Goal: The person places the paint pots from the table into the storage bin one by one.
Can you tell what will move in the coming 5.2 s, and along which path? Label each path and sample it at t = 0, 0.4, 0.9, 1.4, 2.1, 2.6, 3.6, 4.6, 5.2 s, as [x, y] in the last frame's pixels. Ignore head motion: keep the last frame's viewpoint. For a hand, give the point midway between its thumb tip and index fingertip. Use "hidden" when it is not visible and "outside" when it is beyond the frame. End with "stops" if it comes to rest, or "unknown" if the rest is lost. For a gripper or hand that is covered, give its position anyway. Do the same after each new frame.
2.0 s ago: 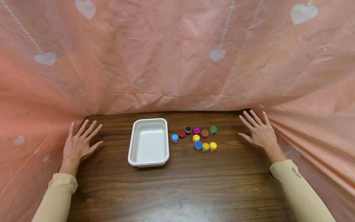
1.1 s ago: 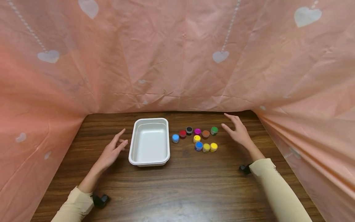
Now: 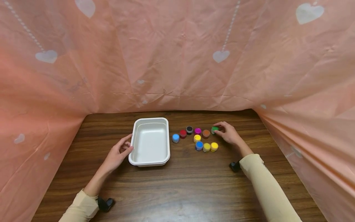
green paint pot: [215, 130] [215, 130] [214, 130] [214, 125] [199, 118] [178, 117] [151, 118] [146, 128] [145, 131]
right hand: [217, 128] [218, 128] [218, 128] [217, 123] [202, 117] [181, 115] [153, 116] [148, 127] [147, 130]

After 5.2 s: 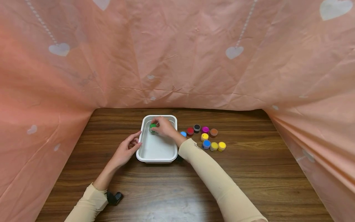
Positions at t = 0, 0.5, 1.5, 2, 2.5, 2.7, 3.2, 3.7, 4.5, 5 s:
right hand: [154, 126] [155, 128] [155, 129] [155, 126] [165, 121] [175, 120] [210, 129] [227, 139] [225, 144] [224, 144]

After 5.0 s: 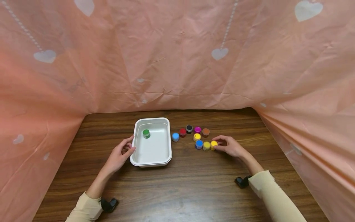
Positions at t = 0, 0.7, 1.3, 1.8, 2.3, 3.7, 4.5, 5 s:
bright yellow paint pot: [214, 145] [214, 144] [214, 138] [206, 133] [193, 129] [154, 128] [146, 134] [145, 136]
right hand: [216, 143] [217, 142] [216, 136] [209, 131] [196, 127] [156, 127] [148, 133] [146, 135]

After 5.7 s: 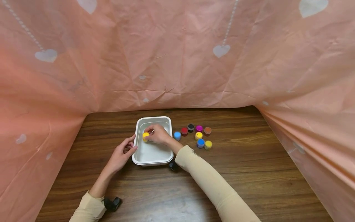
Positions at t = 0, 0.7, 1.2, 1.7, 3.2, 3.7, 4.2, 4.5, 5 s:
right hand: [148, 136] [149, 138] [149, 137] [149, 137] [173, 133] [199, 136] [213, 141] [213, 141] [211, 143]

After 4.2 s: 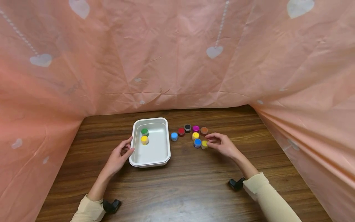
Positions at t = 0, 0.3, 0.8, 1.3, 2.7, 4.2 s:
mustard yellow paint pot: [205, 144] [205, 144] [205, 144] [206, 144] [198, 135] [162, 135]
right hand: [210, 140] [209, 141] [207, 143] [208, 142] [202, 133] [165, 134]

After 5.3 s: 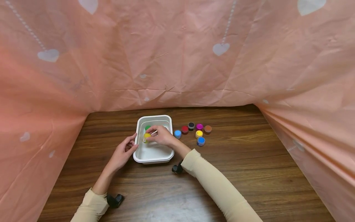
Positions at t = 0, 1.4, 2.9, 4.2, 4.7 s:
right hand: [149, 137] [150, 142] [149, 142] [161, 135] [190, 123]

